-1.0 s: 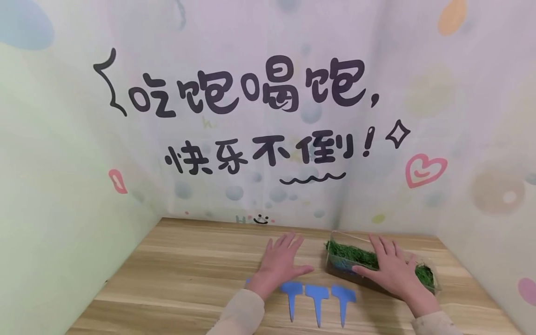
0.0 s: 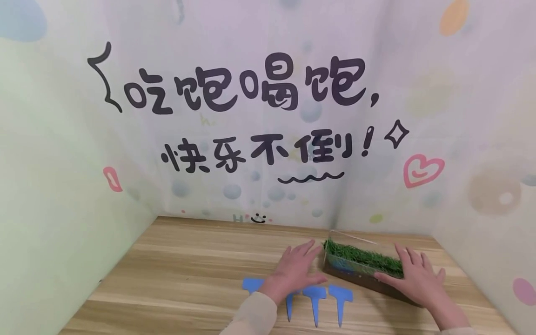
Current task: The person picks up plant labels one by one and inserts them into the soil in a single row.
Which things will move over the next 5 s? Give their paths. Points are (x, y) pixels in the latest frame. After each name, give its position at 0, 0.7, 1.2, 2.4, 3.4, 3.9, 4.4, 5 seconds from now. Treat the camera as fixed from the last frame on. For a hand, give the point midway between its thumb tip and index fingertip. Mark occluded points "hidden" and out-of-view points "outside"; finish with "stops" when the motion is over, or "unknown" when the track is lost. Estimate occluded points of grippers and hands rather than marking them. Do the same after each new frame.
clear planter box with grass and soil: (376, 270) (376, 270) (376, 270) (337, 259) (314, 254) (308, 256) stops
right hand: (385, 257) (397, 260) (409, 261) (370, 248) (345, 244) stops

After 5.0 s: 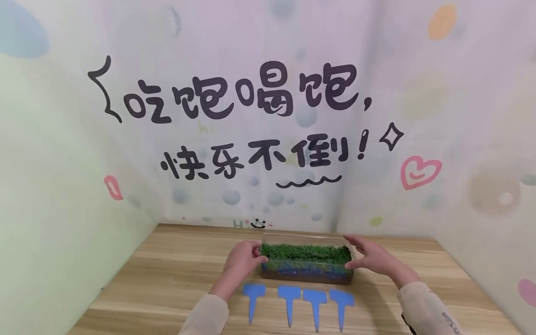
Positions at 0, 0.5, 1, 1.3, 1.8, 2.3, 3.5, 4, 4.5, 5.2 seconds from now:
left hand: (264, 251) (263, 252) (264, 255) (265, 256) (268, 255) (269, 254) (292, 267) (319, 286) (331, 301) (332, 309)

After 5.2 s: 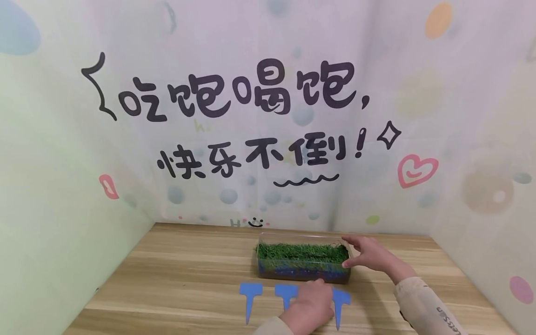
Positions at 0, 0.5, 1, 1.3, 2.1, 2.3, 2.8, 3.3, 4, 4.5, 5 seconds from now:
blue T-shaped plant label: (339, 300) (339, 300) (339, 300) (340, 301) (351, 304) (348, 293) (341, 267) (333, 252) (325, 241) (328, 236) (333, 238)

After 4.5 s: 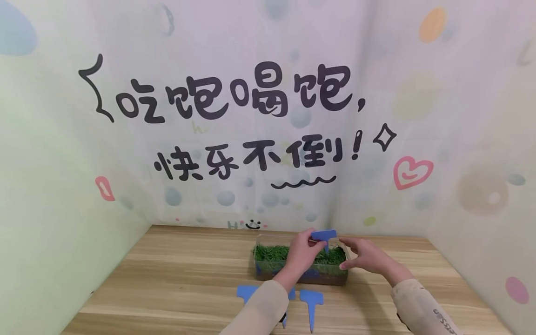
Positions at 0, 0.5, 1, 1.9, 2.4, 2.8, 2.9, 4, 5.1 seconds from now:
blue T-shaped plant label: (325, 237) (331, 239) (335, 242) (335, 251) stops
left hand: (325, 241) (329, 243) (333, 245) (330, 254) (330, 254) (330, 249) (330, 246) (326, 258) (317, 299)

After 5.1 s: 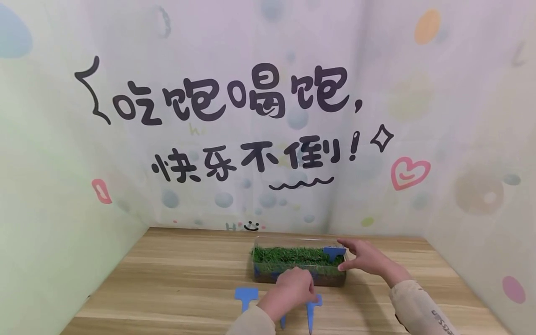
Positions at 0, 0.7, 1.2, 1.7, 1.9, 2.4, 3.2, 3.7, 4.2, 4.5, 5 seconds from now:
blue T-shaped plant label: (312, 304) (323, 304) (327, 302) (325, 279) (321, 274) (317, 259) (312, 242) (309, 237) stops
left hand: (315, 301) (310, 309) (319, 309) (321, 291) (320, 284) (316, 268) (311, 247) (308, 244) (304, 241) stops

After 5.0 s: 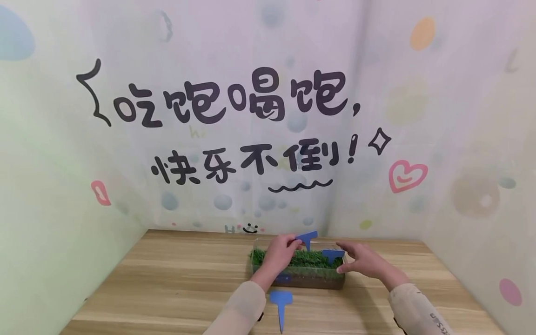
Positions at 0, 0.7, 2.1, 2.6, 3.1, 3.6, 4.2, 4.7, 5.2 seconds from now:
blue T-shaped plant label: (307, 239) (314, 248) (311, 253) stops
left hand: (302, 243) (308, 248) (303, 255) (301, 256) (302, 250) (299, 246) (301, 260) (298, 277) (288, 298)

